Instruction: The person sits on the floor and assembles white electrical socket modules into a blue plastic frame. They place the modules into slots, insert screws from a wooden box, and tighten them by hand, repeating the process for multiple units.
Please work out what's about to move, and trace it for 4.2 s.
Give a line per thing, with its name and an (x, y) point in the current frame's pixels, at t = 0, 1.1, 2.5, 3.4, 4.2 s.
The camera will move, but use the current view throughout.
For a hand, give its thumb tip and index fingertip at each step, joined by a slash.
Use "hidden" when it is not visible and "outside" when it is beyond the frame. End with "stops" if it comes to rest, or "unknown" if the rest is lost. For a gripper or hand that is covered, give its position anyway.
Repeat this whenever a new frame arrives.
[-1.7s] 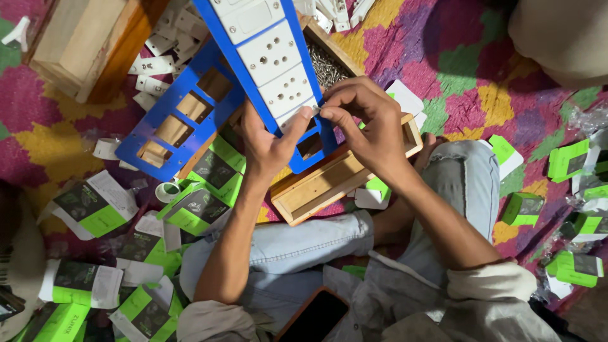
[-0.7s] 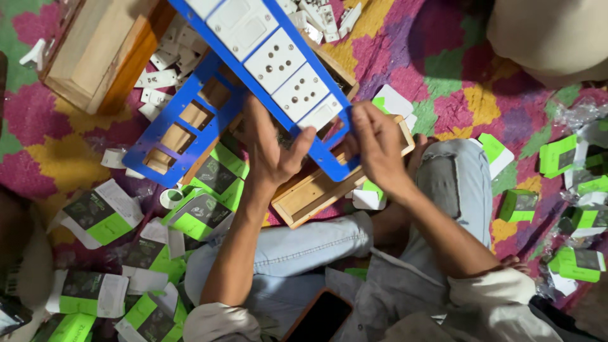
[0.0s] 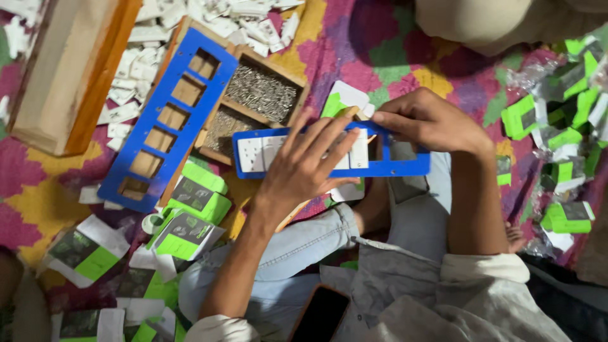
blue frame fitted with white sockets: (328, 153) (191, 109) (235, 86) (226, 99) (168, 107)
left hand: (352, 183)/(356, 129) (131, 108)/(192, 71) (196, 76)/(235, 57) (177, 96)/(231, 68) (102, 112)/(169, 65)
right hand: (377, 119)/(374, 128) (262, 131)/(252, 124) unknown

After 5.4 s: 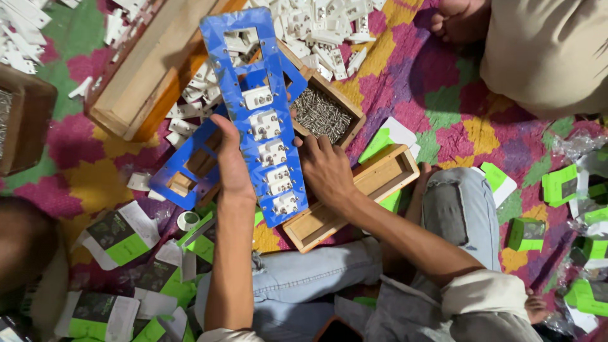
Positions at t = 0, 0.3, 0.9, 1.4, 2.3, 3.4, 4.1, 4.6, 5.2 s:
blue frame fitted with white sockets: (260, 122) (271, 125) (277, 128) (312, 142) (344, 167) (345, 167) (341, 165) (338, 162) (333, 163)
left hand: (209, 117)/(274, 93) (221, 120)/(292, 102) (227, 121)/(297, 106) (270, 128)/(326, 118) (314, 148)/(358, 158) (312, 149)/(356, 158) (308, 145)/(355, 154) (301, 144)/(353, 152) (291, 141)/(351, 144)
right hand: (306, 158)/(302, 135) (308, 162)/(306, 145) (313, 163)/(311, 147) (360, 135)/(366, 132) (371, 150)/(372, 140) (364, 149)/(368, 141) (361, 148)/(362, 139) (359, 157)/(361, 136) (349, 180)/(358, 144)

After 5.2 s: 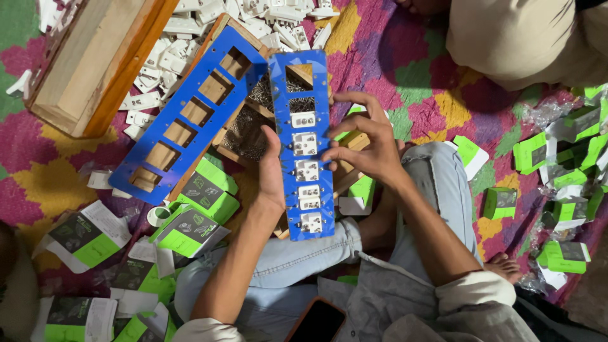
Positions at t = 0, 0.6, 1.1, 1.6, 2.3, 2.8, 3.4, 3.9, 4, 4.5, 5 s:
blue frame fitted with white sockets: (304, 145) (300, 144) (300, 144) (299, 142) (316, 146) (285, 160) (274, 159) stops
white switch module: (322, 37) (322, 37) (322, 37) (322, 37) (322, 37) (322, 37) (319, 31) (333, 137) (331, 134) (328, 133) (326, 138)
left hand: (259, 126)/(321, 124) (254, 123)/(319, 122) (255, 125)/(320, 126) (253, 123)/(318, 125) (305, 137)/(309, 115) (299, 145)/(291, 128) (297, 144)/(289, 127) (296, 144)/(289, 126) (296, 145)/(289, 127) (279, 128)/(282, 122) (282, 128)/(285, 121)
right hand: (321, 161)/(326, 123) (321, 160)/(323, 120) (321, 158)/(327, 122) (320, 156)/(327, 126) (330, 146)/(325, 131) (366, 103)/(366, 89) (312, 34)/(307, 14) (332, 147)/(333, 125) (333, 146)/(332, 124) (341, 136)/(334, 126) (350, 138)/(327, 130)

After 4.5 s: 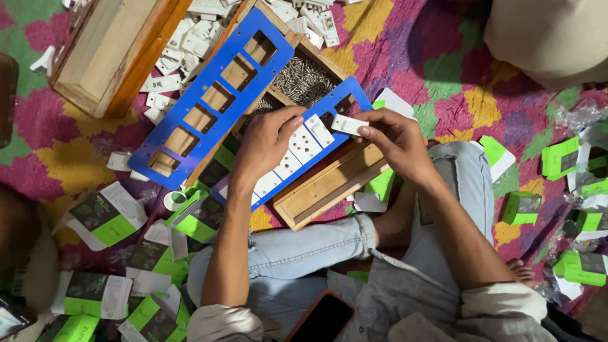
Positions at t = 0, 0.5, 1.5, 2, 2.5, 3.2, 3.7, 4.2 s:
blue frame fitted with white sockets: (295, 148) (292, 150) (287, 160) (288, 173) stops
white switch module: (350, 125) (347, 131) (336, 137) (339, 160) stops
left hand: (300, 118)/(303, 112) (303, 119)/(306, 111) (304, 126)/(309, 121) (314, 144)/(318, 141) stops
right hand: (363, 130)/(356, 119) (372, 132)/(350, 123) (346, 151)/(341, 133) (330, 113)/(321, 90) (323, 99)/(316, 93) (332, 65)/(333, 62) (373, 127)/(368, 124) (368, 146)/(366, 134)

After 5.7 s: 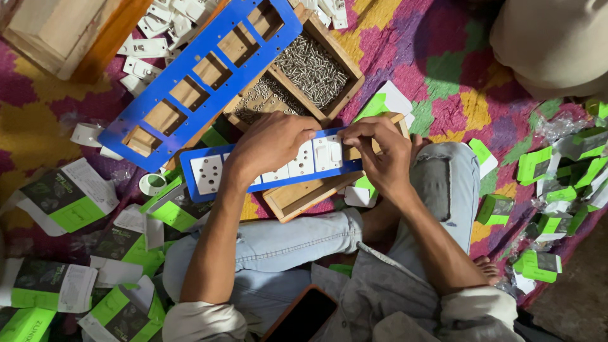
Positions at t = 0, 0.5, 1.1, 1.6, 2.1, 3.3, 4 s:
blue frame fitted with white sockets: (277, 162) (277, 161) (278, 162) (276, 161) (278, 160) (279, 163) (338, 154)
white switch module: (335, 152) (335, 154) (336, 153) (335, 152) (336, 151) (340, 151) (376, 137)
left hand: (311, 132)/(315, 132) (313, 132)/(317, 133) (313, 132)/(313, 133) (311, 130)/(316, 129) (311, 129)/(315, 129) (309, 130)/(316, 126) (354, 176)/(365, 117)
right hand: (348, 137)/(349, 134) (337, 139)/(340, 134) (350, 147)/(338, 138) (343, 148)/(338, 136) (346, 147)/(339, 137) (354, 170)/(341, 134) (385, 145)/(421, 101)

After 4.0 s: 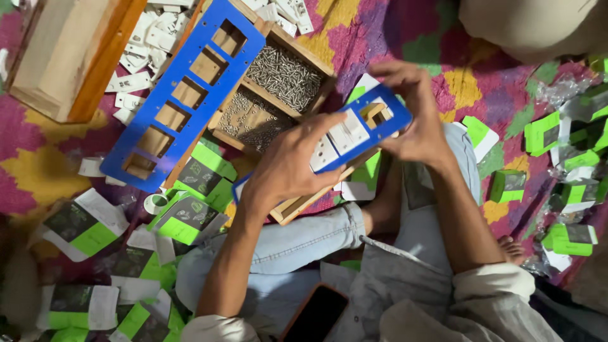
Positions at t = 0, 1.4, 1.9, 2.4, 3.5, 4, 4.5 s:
blue frame fitted with white sockets: (321, 150) (216, 103) (281, 116) (338, 165) stops
white switch module: (354, 128) (199, 45) (281, 69) (353, 129) stops
left hand: (340, 169)/(339, 110) (176, 91)/(225, 52) (252, 103)/(294, 76) (327, 146)/(354, 142) (327, 142)/(356, 139) stops
right hand: (366, 134)/(392, 86) (272, 133)/(265, 118) (340, 149)/(347, 137) (380, 141)/(383, 135) (368, 136)/(373, 130) stops

